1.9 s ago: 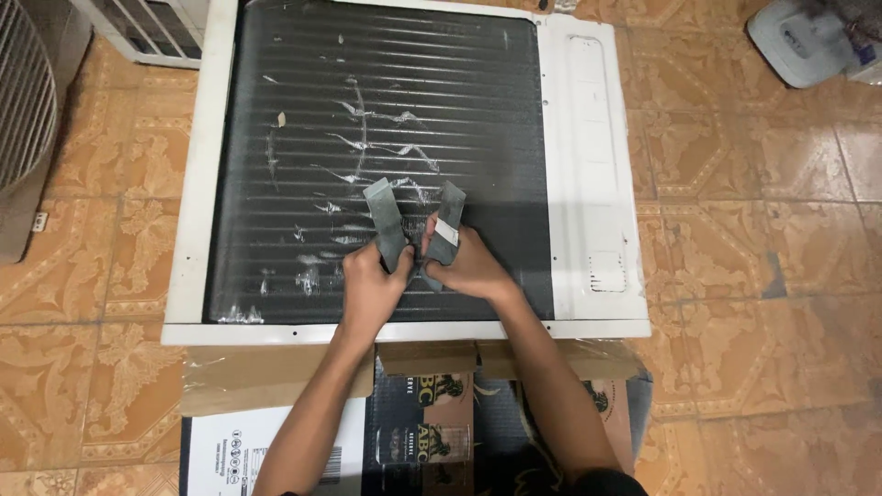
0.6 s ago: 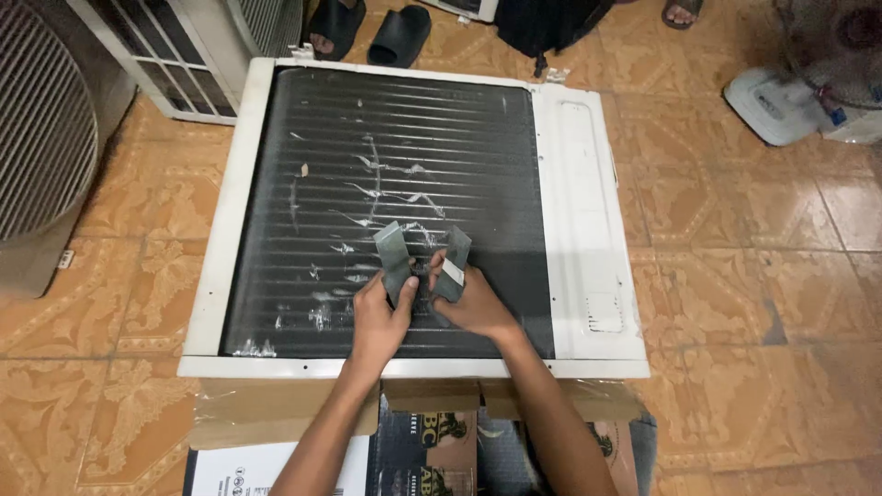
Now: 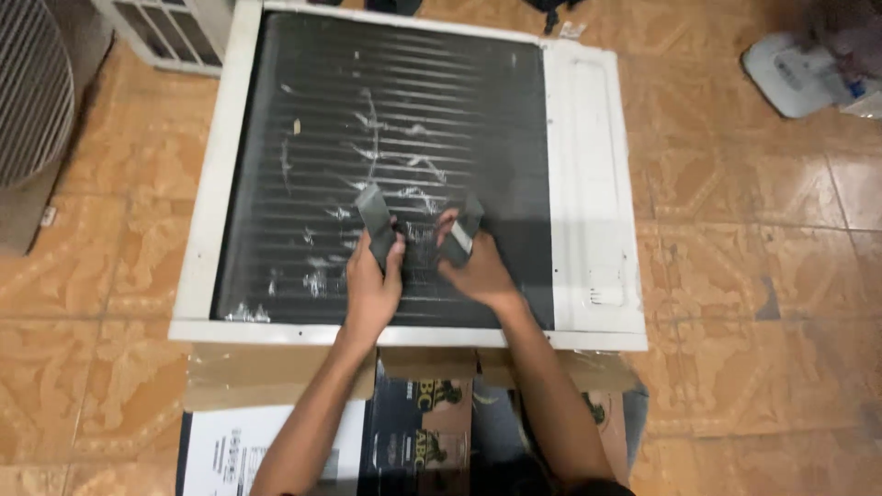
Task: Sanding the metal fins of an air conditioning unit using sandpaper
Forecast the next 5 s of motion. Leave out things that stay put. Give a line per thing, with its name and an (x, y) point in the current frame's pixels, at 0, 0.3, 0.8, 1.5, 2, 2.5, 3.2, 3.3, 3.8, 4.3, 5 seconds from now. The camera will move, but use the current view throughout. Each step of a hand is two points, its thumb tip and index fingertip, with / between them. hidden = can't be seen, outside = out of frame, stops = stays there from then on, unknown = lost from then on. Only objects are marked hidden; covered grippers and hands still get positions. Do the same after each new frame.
plain grey sandpaper strip: (376, 223) (384, 221) (391, 224) (389, 231) (379, 223) (307, 225) (334, 233) stops
grey sandpaper strip with white band: (462, 233) (467, 226) (461, 231) (452, 239) (464, 228) (481, 227) (487, 224) (479, 225) (397, 230) (386, 240) (386, 239)
left hand: (398, 242)/(399, 233) (401, 238)/(404, 223) (407, 238)/(409, 236) (406, 244)/(408, 244) (397, 242)/(394, 232) (349, 240)/(327, 217) (352, 261)/(351, 229) stops
right hand: (441, 265)/(436, 244) (444, 245)/(444, 219) (432, 247)/(445, 221) (424, 261)/(435, 238) (425, 248)/(442, 216) (442, 238)/(456, 216) (452, 239)/(452, 228) (438, 245)/(445, 228) (375, 262)/(370, 240) (375, 275)/(366, 246) (371, 276)/(365, 246)

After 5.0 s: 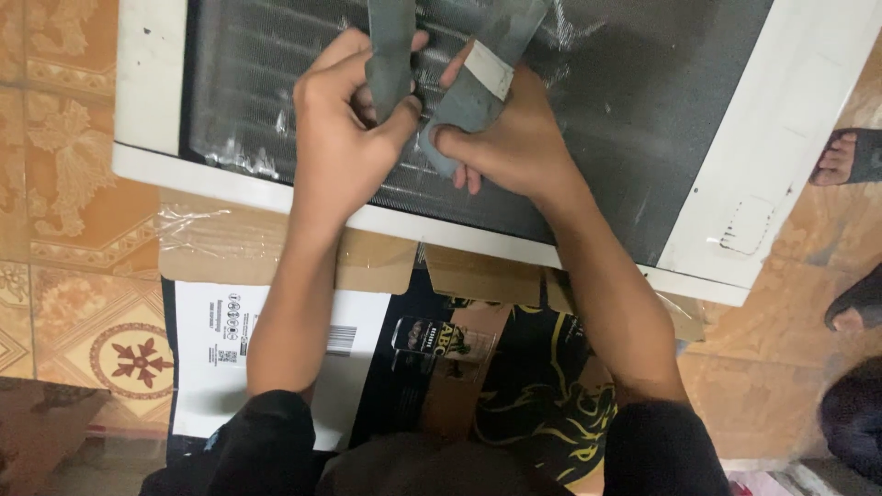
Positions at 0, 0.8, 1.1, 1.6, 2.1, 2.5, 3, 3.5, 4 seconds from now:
plain grey sandpaper strip: (391, 50) (383, 42) (382, 46) (379, 45) (371, 48) (372, 47) (369, 48) (372, 47) (377, 30)
left hand: (408, 106)/(424, 44) (401, 104)/(417, 39) (397, 106)/(415, 45) (398, 107)/(410, 42) (393, 99)/(404, 34) (392, 101)/(403, 35) (393, 98)/(397, 27) (395, 96)/(402, 33) (401, 98)/(409, 31)

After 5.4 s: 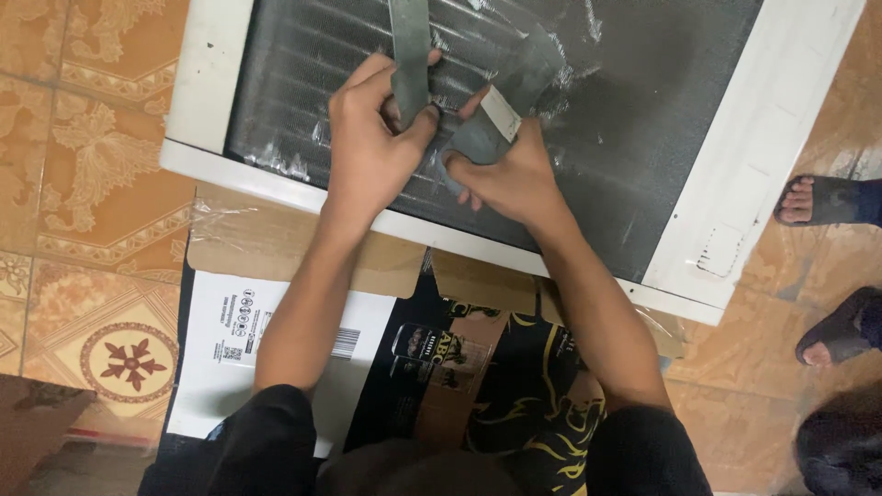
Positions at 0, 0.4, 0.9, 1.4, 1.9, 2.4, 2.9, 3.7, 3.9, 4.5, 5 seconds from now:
plain grey sandpaper strip: (411, 55) (409, 58) (370, 58) (368, 56) (367, 55) (367, 55) (365, 54) (360, 40) (357, 34) stops
grey sandpaper strip with white band: (499, 113) (517, 98) (510, 99) (495, 77) (489, 70) (468, 76) (474, 88) (487, 89) (499, 91) (494, 102) (524, 95)
left hand: (421, 117)/(440, 59) (425, 114)/(437, 56) (401, 84)/(396, 26) (403, 88)/(395, 31) (400, 86)/(392, 28) (400, 91)/(393, 29) (400, 92)/(390, 28) (399, 92)/(393, 36) (400, 89)/(395, 31) (402, 89)/(396, 32) (406, 91)/(401, 35)
right hand: (454, 159)/(464, 116) (463, 146)/(477, 103) (462, 144)/(473, 100) (461, 124)/(465, 86) (460, 126)/(461, 84) (448, 130)/(449, 91) (450, 144)/(453, 103) (457, 151)/(458, 106) (460, 155)/(461, 102) (464, 156)/(460, 111) (465, 140)/(482, 94)

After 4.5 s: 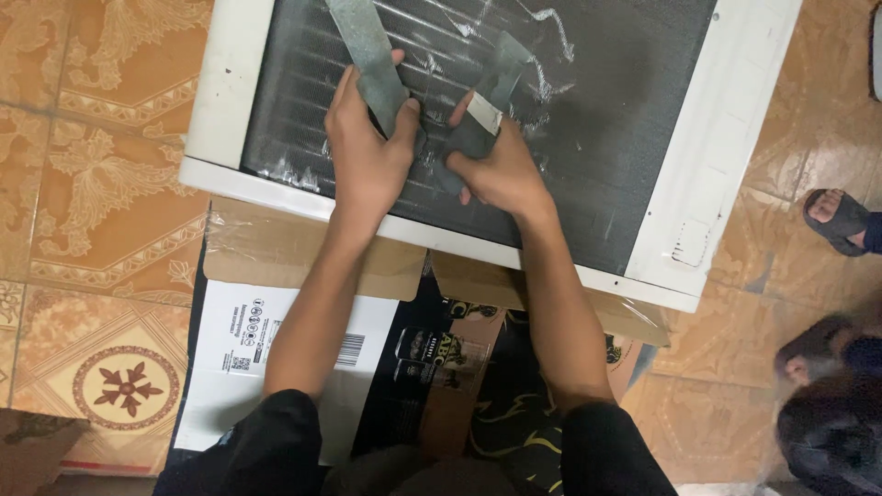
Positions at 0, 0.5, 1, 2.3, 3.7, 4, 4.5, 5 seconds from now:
plain grey sandpaper strip: (369, 59) (372, 58) (375, 58) (378, 56) (480, 76) (467, 69) stops
grey sandpaper strip with white band: (484, 114) (511, 107) (486, 117) (484, 106) (586, 166) stops
left hand: (406, 105)/(402, 56) (409, 107)/(406, 59) (410, 108)/(408, 58) (414, 105)/(414, 55) (497, 132)/(493, 124) (482, 123)/(474, 120) (482, 123)/(471, 77) (481, 119)/(476, 64)
right hand: (459, 164)/(454, 124) (460, 149)/(474, 108) (457, 164)/(454, 126) (453, 156)/(458, 123) (548, 160)/(561, 147) (549, 162)/(570, 143) (540, 171)/(564, 146) (540, 165)/(561, 142)

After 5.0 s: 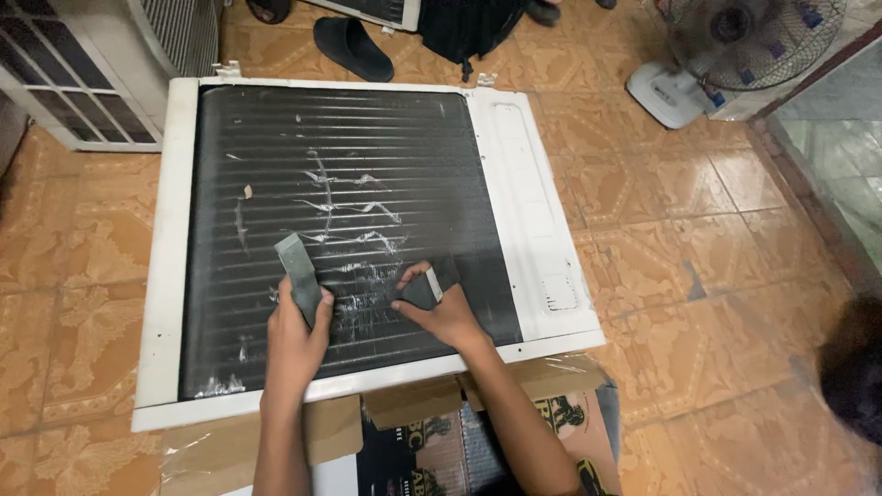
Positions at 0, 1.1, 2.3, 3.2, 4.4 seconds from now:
plain grey sandpaper strip: (300, 277) (308, 277) (311, 203) (309, 216) (320, 217)
grey sandpaper strip with white band: (429, 285) (428, 281) (415, 209) (413, 214) (406, 223)
left hand: (327, 300)/(310, 273) (323, 300)/(312, 269) (340, 218)/(324, 194) (348, 232)/(317, 209) (340, 235)/(344, 214)
right hand: (396, 303)/(401, 282) (394, 303)/(407, 282) (398, 214)/(398, 198) (398, 213)/(392, 194) (385, 228)/(391, 215)

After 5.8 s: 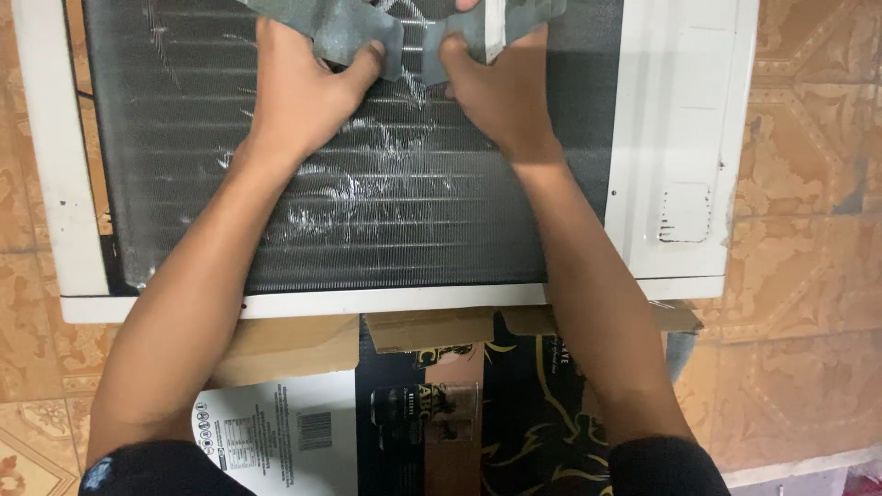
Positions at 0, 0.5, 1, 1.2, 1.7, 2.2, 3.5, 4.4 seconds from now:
plain grey sandpaper strip: (335, 22) (344, 34) (346, 38) (345, 39) (350, 45) (353, 48) (354, 47) (320, 39)
grey sandpaper strip with white band: (489, 28) (491, 40) (499, 41) (498, 44) (493, 49) (498, 51) (478, 47) (504, 36)
left hand: (368, 45)/(353, 29) (378, 59)/(358, 33) (381, 63)/(361, 26) (381, 61)/(361, 35) (382, 65)/(362, 26) (382, 66)/(358, 30) (376, 59)/(343, 26) (345, 39)/(336, 39)
right hand: (454, 41)/(465, 7) (453, 45)/(460, 22) (453, 43)/(451, 49) (455, 44)/(450, 56) (452, 50)/(450, 78) (463, 45)/(460, 63) (486, 24)/(492, 19) (466, 24)/(453, 30)

